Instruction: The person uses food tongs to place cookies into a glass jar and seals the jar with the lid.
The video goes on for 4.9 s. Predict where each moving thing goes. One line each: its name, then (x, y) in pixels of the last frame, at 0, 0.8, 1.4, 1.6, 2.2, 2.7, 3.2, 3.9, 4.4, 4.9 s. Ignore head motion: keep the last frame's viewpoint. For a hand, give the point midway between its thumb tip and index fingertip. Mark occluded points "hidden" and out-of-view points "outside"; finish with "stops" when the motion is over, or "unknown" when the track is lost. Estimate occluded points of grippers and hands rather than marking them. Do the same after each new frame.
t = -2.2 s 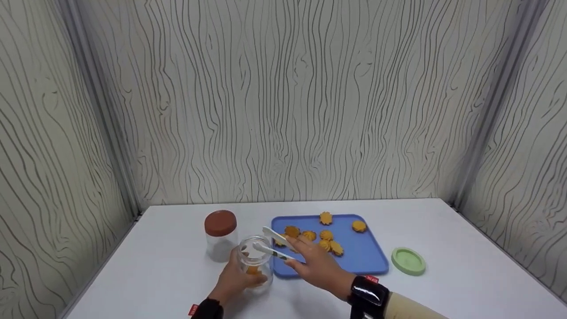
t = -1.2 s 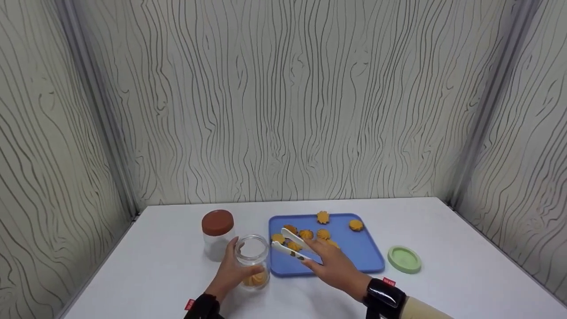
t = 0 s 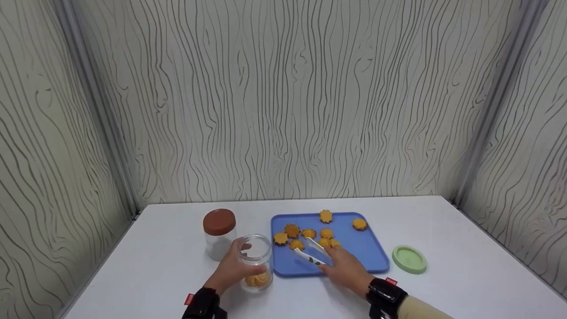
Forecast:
white food tongs: (315, 253) (309, 249) (310, 249) (312, 248) (314, 248) (315, 246) (312, 239) (301, 230) (282, 235) (273, 240)
round golden cookie: (298, 245) (298, 245) (298, 244) (300, 243) (303, 241) (303, 239) (300, 232) (285, 224) (264, 228) (255, 233)
right hand: (328, 264) (317, 264) (321, 262) (323, 260) (327, 260) (328, 257) (326, 251) (313, 243) (295, 245) (286, 251)

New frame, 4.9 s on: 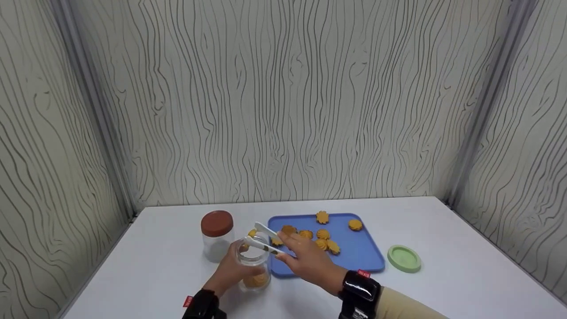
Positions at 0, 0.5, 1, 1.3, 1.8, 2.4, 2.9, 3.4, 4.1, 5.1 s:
white food tongs: (270, 241) (278, 243) (295, 242) (303, 242) (319, 246) (335, 250) (338, 252) (344, 253) stops
right hand: (283, 251) (290, 253) (305, 253) (314, 253) (331, 258) (346, 263) (350, 265) (357, 266) stops

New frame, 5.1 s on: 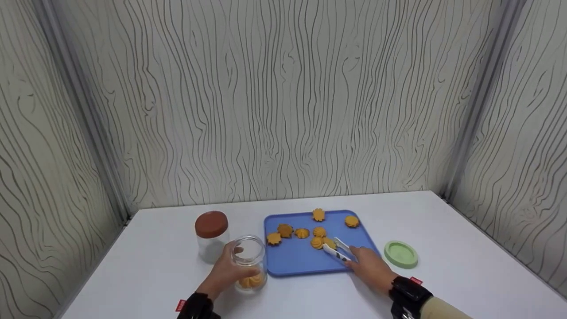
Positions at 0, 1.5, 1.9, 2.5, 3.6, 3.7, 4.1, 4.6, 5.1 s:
white food tongs: (343, 251) (338, 249) (333, 247) (318, 244) (279, 248) (277, 247) (289, 243) (315, 245) (324, 248)
oblong golden cookie: (330, 244) (322, 240) (317, 238) (299, 234) (259, 239) (256, 238) (258, 279) hidden hidden
right hand: (355, 263) (351, 261) (346, 260) (330, 257) (292, 258) (289, 258) (301, 254) (326, 257) (336, 261)

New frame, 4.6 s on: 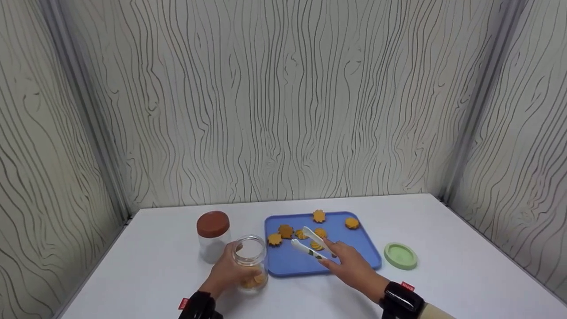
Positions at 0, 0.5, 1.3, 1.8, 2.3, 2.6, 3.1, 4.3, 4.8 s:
white food tongs: (315, 245) (325, 249) (334, 253) (329, 250) (327, 248) (330, 248) (332, 249) (320, 236) (298, 237)
swirled golden cookie: (317, 245) (317, 245) (317, 245) (317, 243) (316, 241) (312, 243) (314, 244) (300, 228) (275, 229)
right hand: (327, 258) (337, 262) (346, 267) (340, 263) (338, 263) (340, 262) (344, 262) (333, 250) (312, 250)

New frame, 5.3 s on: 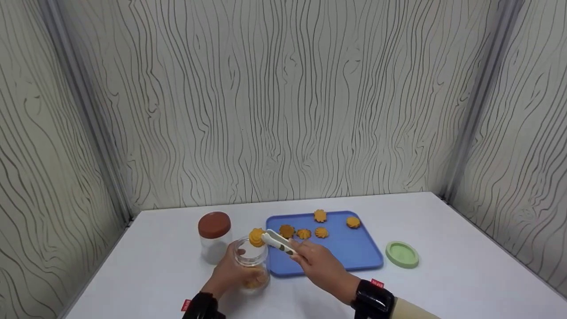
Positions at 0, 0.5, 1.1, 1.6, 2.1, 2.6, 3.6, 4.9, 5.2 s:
white food tongs: (281, 243) (273, 246) (287, 252) (306, 255) (317, 258) (322, 261) (331, 260) (343, 253) (342, 249)
swirled golden cookie: (257, 237) (249, 240) (253, 254) stops
right hand: (295, 255) (287, 258) (299, 263) (317, 268) (330, 271) (335, 274) (345, 273) (354, 268) (354, 265)

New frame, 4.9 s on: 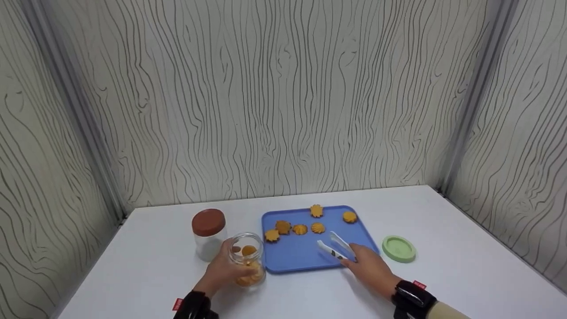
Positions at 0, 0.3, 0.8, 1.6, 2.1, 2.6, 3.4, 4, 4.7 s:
white food tongs: (339, 248) (338, 245) (337, 244) (334, 241) (332, 239) (330, 236) stops
right hand: (351, 263) (350, 260) (348, 260) (345, 259) (343, 256) (341, 253) (340, 251) stops

